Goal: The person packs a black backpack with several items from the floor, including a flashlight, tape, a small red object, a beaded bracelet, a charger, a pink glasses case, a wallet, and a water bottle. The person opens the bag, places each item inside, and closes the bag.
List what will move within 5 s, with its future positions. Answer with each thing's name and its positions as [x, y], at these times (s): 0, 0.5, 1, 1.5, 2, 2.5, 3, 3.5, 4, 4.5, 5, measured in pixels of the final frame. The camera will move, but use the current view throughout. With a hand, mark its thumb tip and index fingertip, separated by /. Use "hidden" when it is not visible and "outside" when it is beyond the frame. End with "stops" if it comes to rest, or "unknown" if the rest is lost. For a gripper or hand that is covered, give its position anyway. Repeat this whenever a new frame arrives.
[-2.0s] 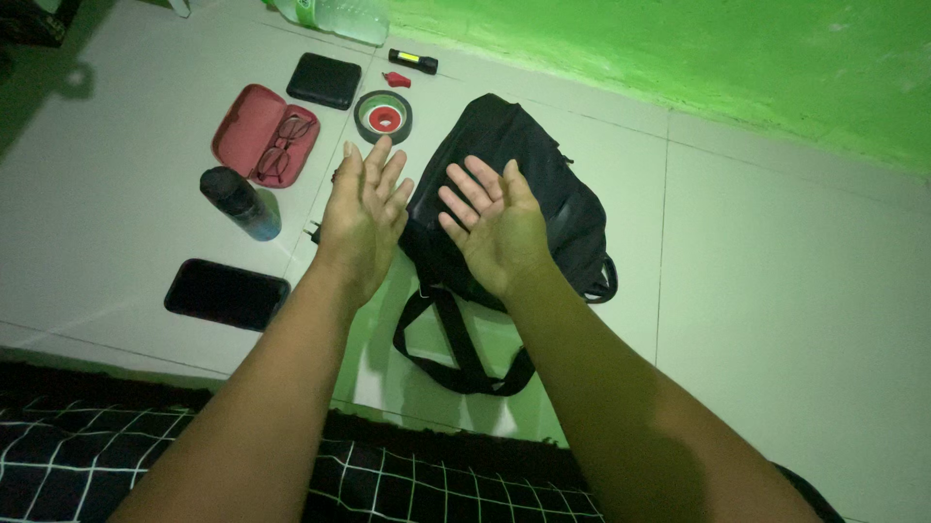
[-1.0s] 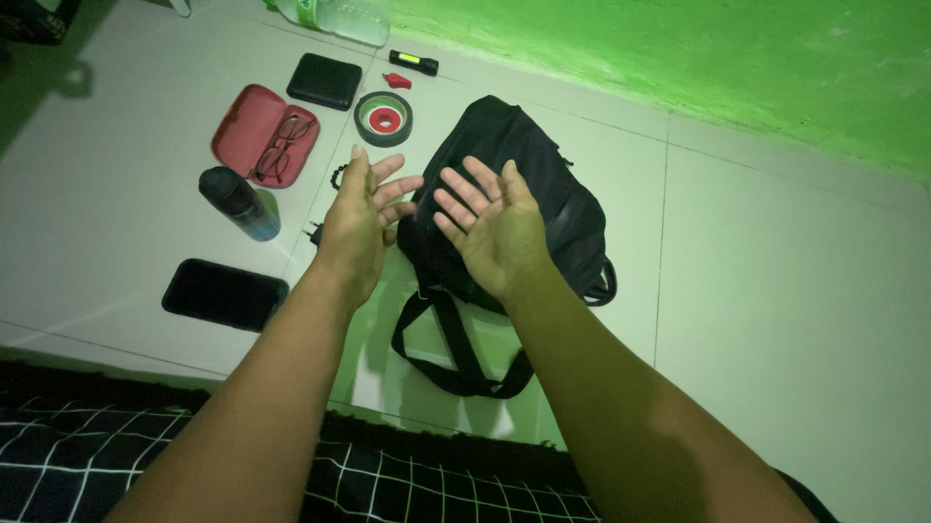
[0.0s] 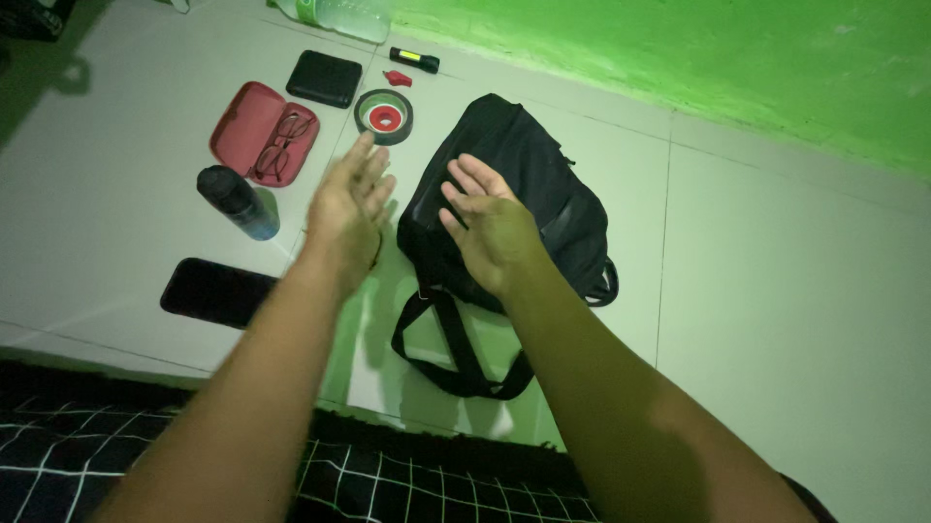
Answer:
black backpack: [524, 189] [524, 189] [504, 209] [517, 193] [523, 199] [516, 183] [525, 182] [516, 178] [513, 183] [518, 175] [516, 168]
left hand: [350, 150]/[366, 137] [303, 114]/[344, 115] [389, 169]/[402, 170] [466, 214]/[445, 196] [511, 254]/[503, 214] [498, 264]/[501, 232] [509, 246]/[509, 236] [515, 264]/[522, 244] [519, 268]/[521, 256] [503, 264]/[517, 245] [567, 247]/[554, 227]
right hand: [458, 198]/[461, 156] [466, 198]/[468, 162] [539, 253]/[596, 255] [564, 220]/[596, 218] [510, 275]/[529, 276] [526, 239]/[545, 237] [554, 255]/[546, 235] [559, 234]/[562, 230] [562, 237]/[560, 238] [568, 247]/[567, 231] [578, 234]/[580, 239]

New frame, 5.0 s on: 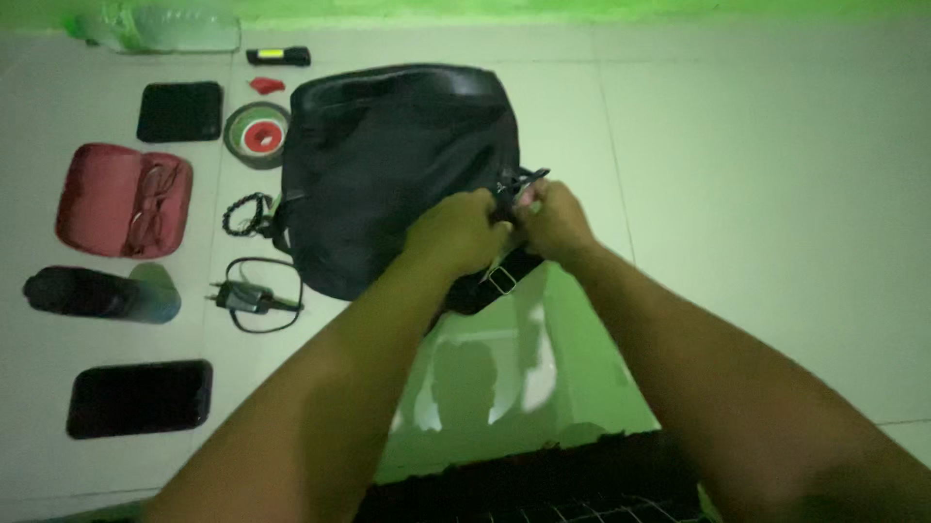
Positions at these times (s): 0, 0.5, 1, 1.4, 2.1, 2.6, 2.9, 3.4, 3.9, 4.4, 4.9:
left hand: [502, 238]/[485, 217] [496, 209]/[483, 197] [474, 164]/[471, 184] [484, 186]/[473, 199] [480, 172]/[472, 172] [486, 207]/[469, 202] [465, 246]/[436, 235] [450, 214]/[442, 222] [419, 279]/[412, 269] [293, 190]/[342, 191] [390, 278]/[378, 300]
right hand: [520, 211]/[523, 216] [523, 186]/[516, 171] [514, 189]/[512, 176] [512, 204]/[520, 187] [503, 252]/[506, 253] [466, 255]/[469, 244] [442, 267]/[444, 258] [382, 308]/[390, 298] [407, 312]/[419, 299] [426, 303]/[431, 298] [382, 313]/[388, 300]

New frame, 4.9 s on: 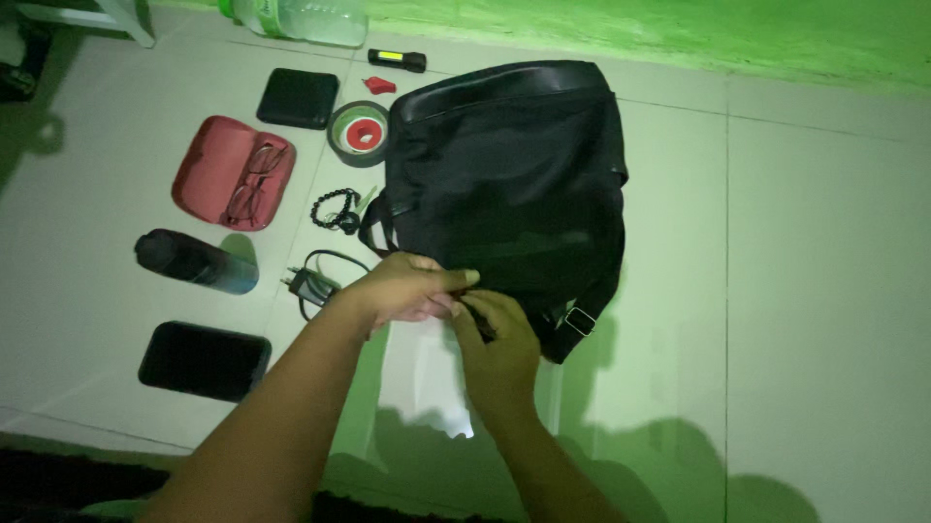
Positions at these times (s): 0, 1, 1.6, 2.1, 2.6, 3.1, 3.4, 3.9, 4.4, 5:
black backpack: [505, 189] [508, 192] [527, 198] [547, 211] [558, 221] [549, 227] [545, 223] [549, 238] [563, 219] [563, 219]
left hand: [469, 279]/[450, 297] [397, 220]/[382, 219] [415, 213]/[384, 193] [417, 196]/[418, 139] [487, 316]/[479, 291] [508, 328]/[502, 284] [457, 274]/[452, 272] [355, 202]/[355, 199] [266, 258]/[272, 240] [427, 227]/[383, 202]
right hand: [455, 312]/[463, 300] [564, 240]/[572, 245] [519, 263]/[531, 259] [572, 123]/[577, 151] [644, 126]/[662, 131] [614, 175]/[634, 177] [610, 161]/[639, 142] [526, 174]/[528, 138] [408, 176]/[414, 156] [427, 108]/[436, 99]

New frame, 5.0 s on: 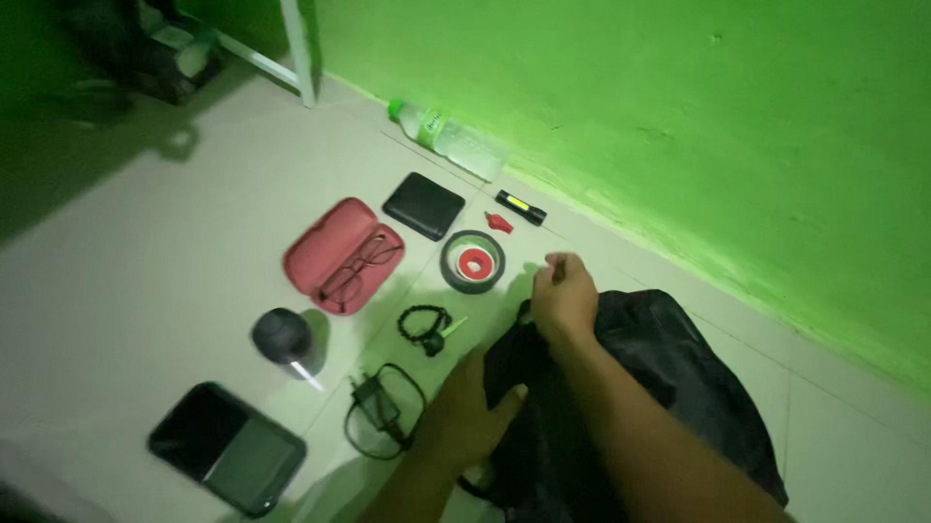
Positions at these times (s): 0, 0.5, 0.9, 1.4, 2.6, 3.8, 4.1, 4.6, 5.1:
small black flashlight: [521, 206] [522, 200] [546, 247] [602, 355] [616, 361] [584, 347] [580, 350] [561, 359] [564, 358]
left hand: [518, 391]/[475, 341] [507, 406]/[471, 352] [517, 403]/[491, 381] [579, 348]/[573, 344] [584, 331]/[565, 319] [537, 310]/[530, 339] [534, 318]/[529, 352] [509, 327]/[516, 342] [514, 322]/[506, 374]
right hand: [545, 269]/[553, 263] [526, 222]/[537, 214] [539, 244]/[547, 256] [583, 356]/[568, 349] [636, 360]/[618, 359] [601, 342]/[582, 336] [602, 341]/[580, 340] [585, 362]/[567, 344] [588, 343]/[578, 355]

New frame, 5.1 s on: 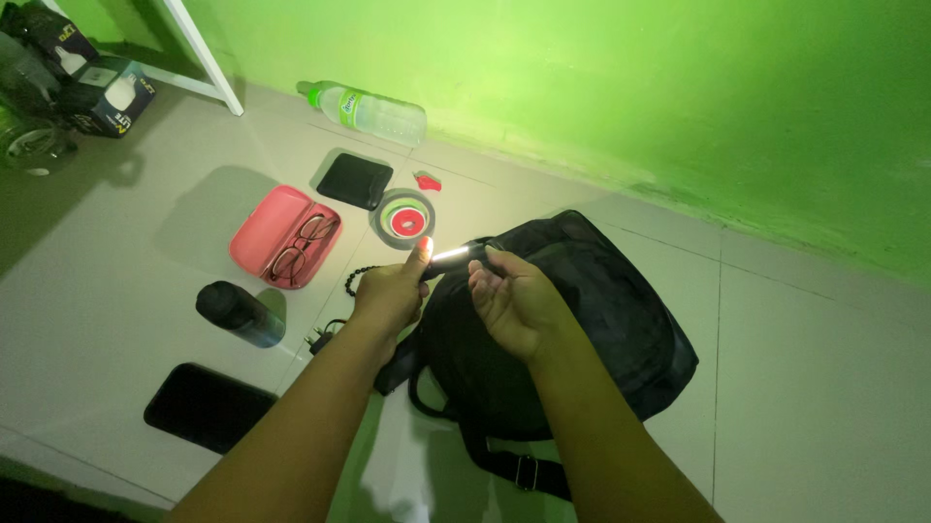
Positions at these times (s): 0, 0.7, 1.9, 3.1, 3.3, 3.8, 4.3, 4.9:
small black flashlight: [457, 257] [464, 273] [541, 301] [510, 297] stops
large dark tape roll: [404, 218] [404, 218] [404, 218] [404, 218] [404, 218] [404, 218] [401, 209] [462, 264]
small red and white tape roll: [409, 222] [409, 222] [409, 222] [409, 222] [409, 222] [409, 222] [403, 212] [460, 261]
left hand: [423, 242]/[427, 288] [446, 264]/[447, 269] [452, 352]/[431, 316] [452, 317]/[445, 314] [474, 317]/[465, 314] [420, 244]/[413, 229] [410, 244]/[401, 221] [421, 236]/[471, 243]
right hand: [493, 251]/[486, 262] [507, 266]/[494, 267] [534, 324]/[530, 326] [507, 312]/[507, 312] [512, 324]/[518, 322] [494, 302]/[506, 295] [461, 290]/[469, 281] [497, 246]/[473, 250]

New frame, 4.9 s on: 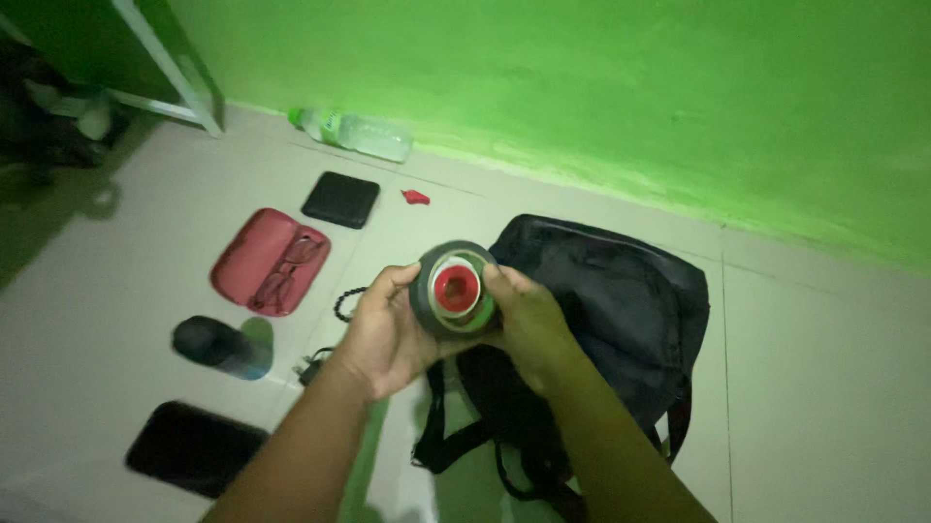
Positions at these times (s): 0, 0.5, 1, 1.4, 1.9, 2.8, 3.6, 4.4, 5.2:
black backpack: [582, 341] [582, 341] [582, 341] [582, 341] [582, 341] [582, 341] [585, 344] [590, 330] [563, 337]
large dark tape roll: [457, 291] [498, 300] [554, 369] [553, 345] [533, 345] stops
small red and white tape roll: [455, 288] [456, 305] [481, 327] [502, 339] [546, 347] [534, 350] stops
small red plastic object: [416, 198] [416, 198] [416, 198] [416, 198] [416, 198] [416, 198] [416, 198] [409, 202] [484, 266]
left hand: [410, 265]/[465, 267] [439, 286]/[476, 292] [547, 341]/[499, 326] [539, 373]/[524, 353] [573, 378]/[532, 322] [521, 360]/[518, 348] [464, 302]/[451, 285] [463, 339]/[444, 310] [455, 309]/[456, 309]
right hand: [492, 270]/[469, 274] [554, 287]/[529, 293] [602, 345]/[585, 360] [593, 371]/[609, 344] [602, 367]/[598, 350] [615, 339]/[598, 330] [519, 273]/[514, 264] [413, 227]/[411, 194] [486, 277]/[489, 271]

